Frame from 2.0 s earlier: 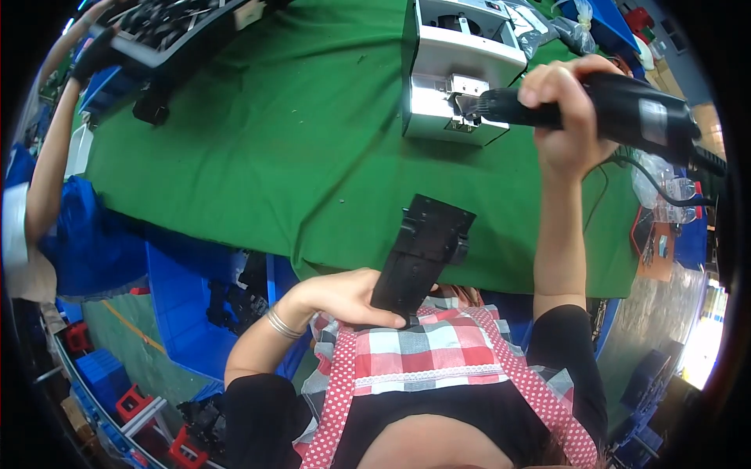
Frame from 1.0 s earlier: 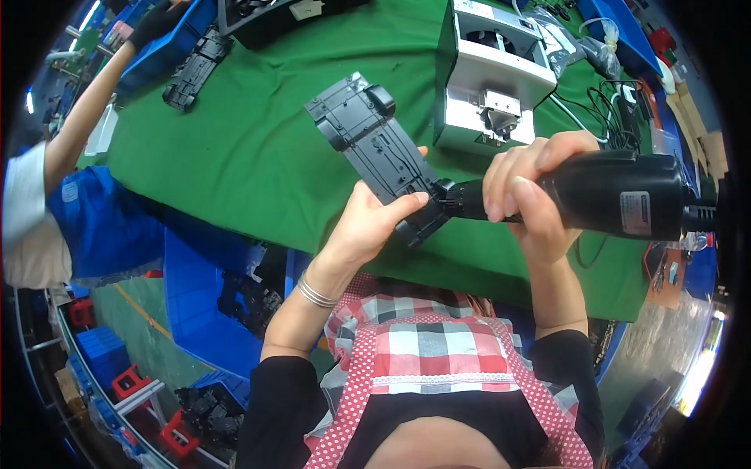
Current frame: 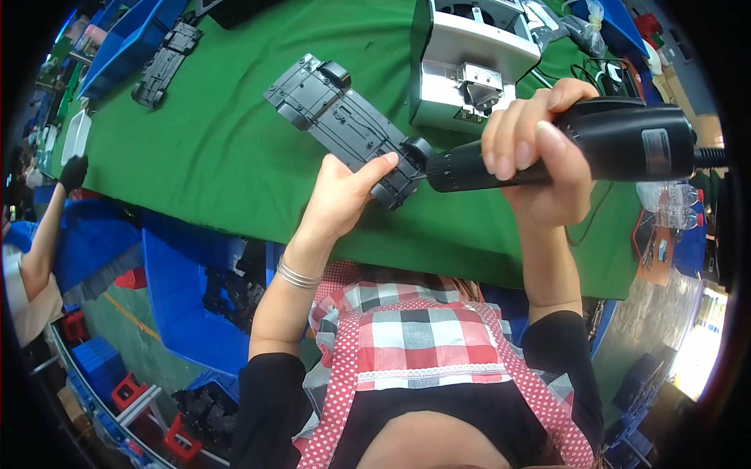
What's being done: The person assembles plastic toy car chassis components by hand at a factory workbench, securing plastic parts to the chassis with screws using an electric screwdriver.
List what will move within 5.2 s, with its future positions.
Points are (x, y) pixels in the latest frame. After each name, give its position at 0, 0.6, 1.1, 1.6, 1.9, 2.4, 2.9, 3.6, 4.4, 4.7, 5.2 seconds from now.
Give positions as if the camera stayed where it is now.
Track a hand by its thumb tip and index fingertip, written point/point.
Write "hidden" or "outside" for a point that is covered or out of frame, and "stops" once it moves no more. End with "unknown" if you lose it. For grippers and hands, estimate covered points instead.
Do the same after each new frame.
black electric screwdriver: (569, 149) (549, 186) (585, 214) (625, 233) (639, 241) (655, 250) (639, 183) (620, 112) (569, 113) (568, 141) (585, 78)
black toy car chassis: (347, 129) (344, 123) (542, 215) hidden hidden hidden hidden hidden hidden hidden hidden
black toy car chassis: (167, 62) (167, 62) (167, 62) (167, 62) (172, 35) (137, 60) (301, 127) (358, 178) (397, 195) (402, 200) (400, 207)
black toy car chassis: hidden hidden hidden hidden (182, 74) (192, 91) stops
left hand: (393, 156)/(397, 151) (407, 163)/(410, 161) (467, 222)/(456, 196) (181, 32)/(160, 32) (180, 46)/(173, 50) (142, 71)/(151, 73) (310, 151)/(259, 90) (346, 131)/(378, 125) (406, 155)/(413, 151) (410, 160)/(418, 155) (411, 168)/(425, 168)
right hand: (548, 128)/(559, 94) (458, 180)/(497, 138) (574, 235)/(568, 204) (642, 299)/(640, 298) (664, 270)/(661, 265) (673, 235)/(669, 219) (678, 174)/(668, 157) (618, 74)/(617, 63) (531, 90)/(539, 62) (496, 118)/(518, 95) (552, 48)/(562, 43)

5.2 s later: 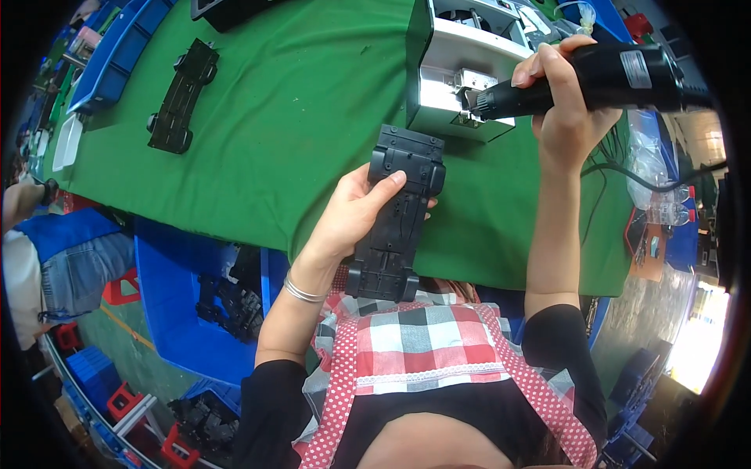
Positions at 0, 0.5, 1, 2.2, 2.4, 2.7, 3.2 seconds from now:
black electric screwdriver: (581, 84) (551, 129) (491, 148) (553, 159) (552, 167) (555, 167) (571, 103)
black toy car chassis: (395, 213) (400, 219) (415, 233) (345, 146) (347, 147) (351, 146) (339, 150)
left hand: (406, 174)/(419, 174) (410, 179)/(420, 174) (430, 177)/(429, 179) (387, 177)/(390, 158) (391, 178)/(393, 157) (401, 182)/(401, 154) (389, 170)/(393, 162)
right hand: (549, 55)/(559, 50) (493, 111)/(508, 89) (486, 126)/(492, 100) (523, 139)/(545, 102) (513, 151)/(529, 119) (536, 160)/(543, 123) (559, 77)/(564, 64)

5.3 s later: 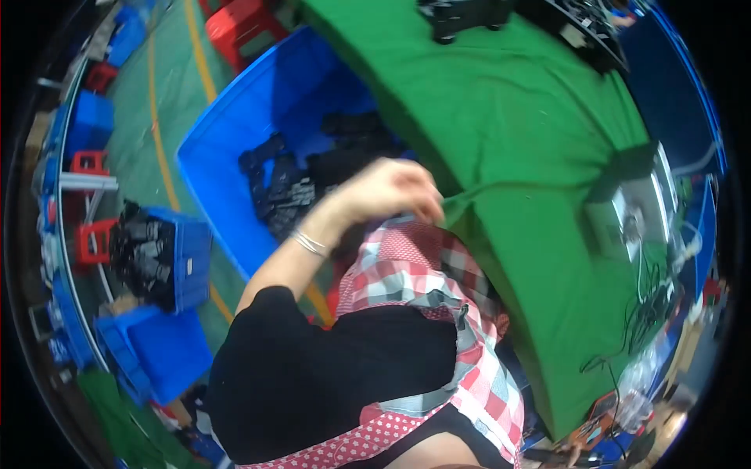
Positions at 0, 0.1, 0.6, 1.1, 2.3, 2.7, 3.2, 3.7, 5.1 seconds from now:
black electric screwdriver: hidden (595, 415) (613, 344) (627, 315) (628, 320) (631, 330) (617, 321) (622, 317) (623, 308)
black toy car chassis: hidden hidden hidden (314, 208) (507, 120) stops
bunch of black toy car chassis: hidden hidden hidden hidden (356, 133) (360, 131) (361, 156) (468, 11) (513, 45)
left hand: (427, 206)/(426, 209) (324, 162)/(321, 161) (307, 210)/(310, 180) (305, 214)/(309, 182) (347, 170)/(341, 138) (354, 180)/(359, 148) (351, 188)/(348, 163) outside (323, 231)/(319, 224)
right hand: (601, 411)/(598, 408) (622, 398)/(619, 392) (631, 330)/(630, 321) (617, 314)/(618, 322) (622, 316)/(625, 320) (625, 327)/(632, 331) (609, 321)/(620, 321) (615, 312)/(622, 316) (615, 307)/(621, 316)

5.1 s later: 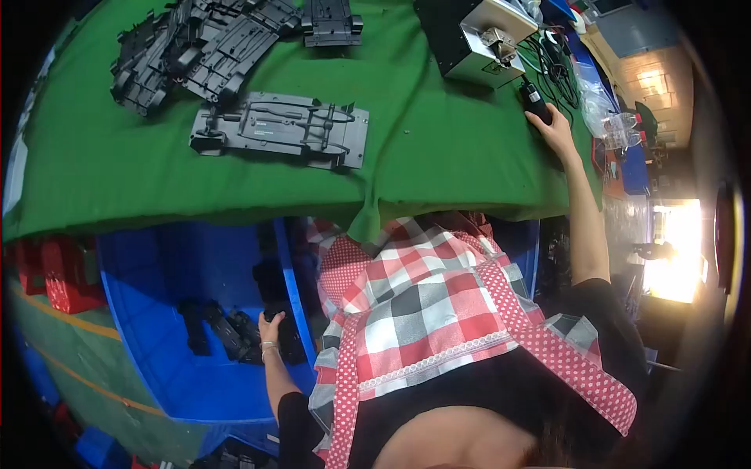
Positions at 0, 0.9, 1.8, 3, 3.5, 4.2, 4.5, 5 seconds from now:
black electric screwdriver: (537, 106) (543, 114) hidden (556, 106) (558, 112) (601, 119) (638, 129) (638, 129)
bunch of black toy car chassis: (279, 322) (356, 16) stops
bunch of black toy car chassis: (223, 331) (223, 331) (223, 331) (196, 327) (164, 97) stops
black toy car chassis: hidden hidden (268, 219) (268, 219) (268, 219) (237, 234) (210, 247) (119, 300)
black toy car chassis: hidden hidden hidden (248, 344) (248, 344) (209, 333) (181, 324) (106, 289)
left hand: (283, 313)/(275, 311) (82, 222)/(84, 216) (219, 321)/(196, 326) (182, 344)/(168, 336) (89, 252)/(97, 239) (327, 188)/(325, 178) (266, 226)/(261, 205) (122, 347)/(75, 295)
right hand: (530, 113)/(542, 111) (524, 120)/(531, 116) (560, 96)/(569, 94) (551, 111)/(553, 107) (554, 118)/(560, 113) (499, 136)/(494, 102) (678, 334)/(686, 312) (608, 151)/(614, 132)

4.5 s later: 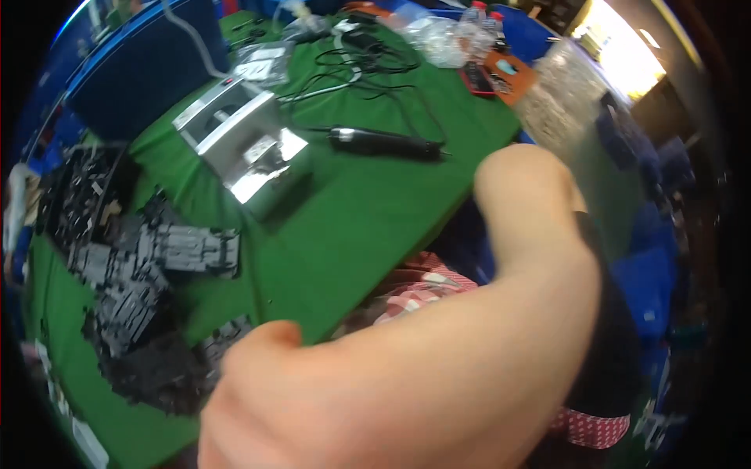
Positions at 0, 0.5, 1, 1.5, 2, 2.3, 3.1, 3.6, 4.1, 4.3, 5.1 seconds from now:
black electric screwdriver: (385, 144) (385, 144) (378, 124) (406, 99) (353, 65) (302, 66) (316, 105) (326, 90) (298, 89) (302, 109) (345, 82)
black toy car chassis: (243, 413) (208, 466) (150, 282) (191, 267) (258, 273) (311, 273) (326, 258) (330, 260) (331, 266) (335, 263) (352, 276)
black toy car chassis: (245, 462) (199, 464) (133, 268) (145, 234) (144, 248) stops
left hand: (265, 379)/(256, 365) outside (135, 271)/(139, 272) (169, 255)/(148, 262) (228, 263)/(221, 233) (278, 266)/(286, 232) (290, 235)/(287, 221) (299, 231)/(299, 218) (299, 235)/(306, 226) (301, 233)/(306, 223) (365, 278)/(371, 263)
right hand: (381, 456)/(388, 437) (397, 164)/(385, 143) (383, 141)/(391, 125) (406, 80)/(376, 80) (342, 45)/(337, 21) (263, 91)/(273, 62) (288, 126)/(292, 93) (318, 85)/(315, 65) (277, 97)/(273, 76) (282, 123)/(269, 96) (339, 75)/(327, 55)

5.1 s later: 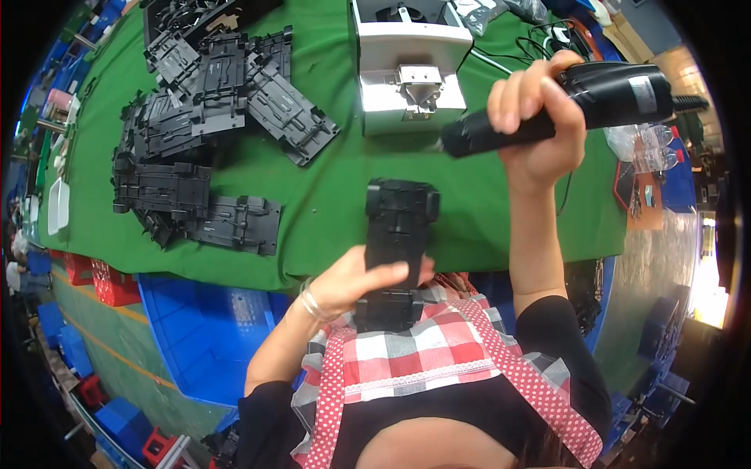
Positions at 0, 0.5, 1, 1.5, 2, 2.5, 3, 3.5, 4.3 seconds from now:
black electric screwdriver: (563, 108) (534, 72) (529, 142) (564, 95) (517, 116) (505, 143) (532, 188) (632, 252) (510, 31)
black toy car chassis: (395, 252) (314, 174) (337, 160) (327, 173) (316, 155) (321, 151) (489, 192) hidden hidden
black toy car chassis: (221, 82) (221, 82) (221, 82) (221, 82) (221, 82) (221, 82) (221, 82) (226, 87) (370, 234)
left hand: (407, 270)/(421, 255) (353, 209)/(355, 188) (378, 192)/(380, 180) (359, 201)/(372, 200) (352, 177)/(365, 182) (368, 173)/(377, 190) (473, 259)/(448, 249) (242, 54)/(209, 54) (365, 184)/(378, 179)
right hand: (552, 86)/(554, 56) (493, 49)/(499, 27) (459, 129)/(486, 98) (549, 63)/(553, 35) (490, 97)/(494, 56) (420, 146)/(447, 118) (503, 197)/(501, 175) (613, 265)/(622, 264) (444, 8)/outside

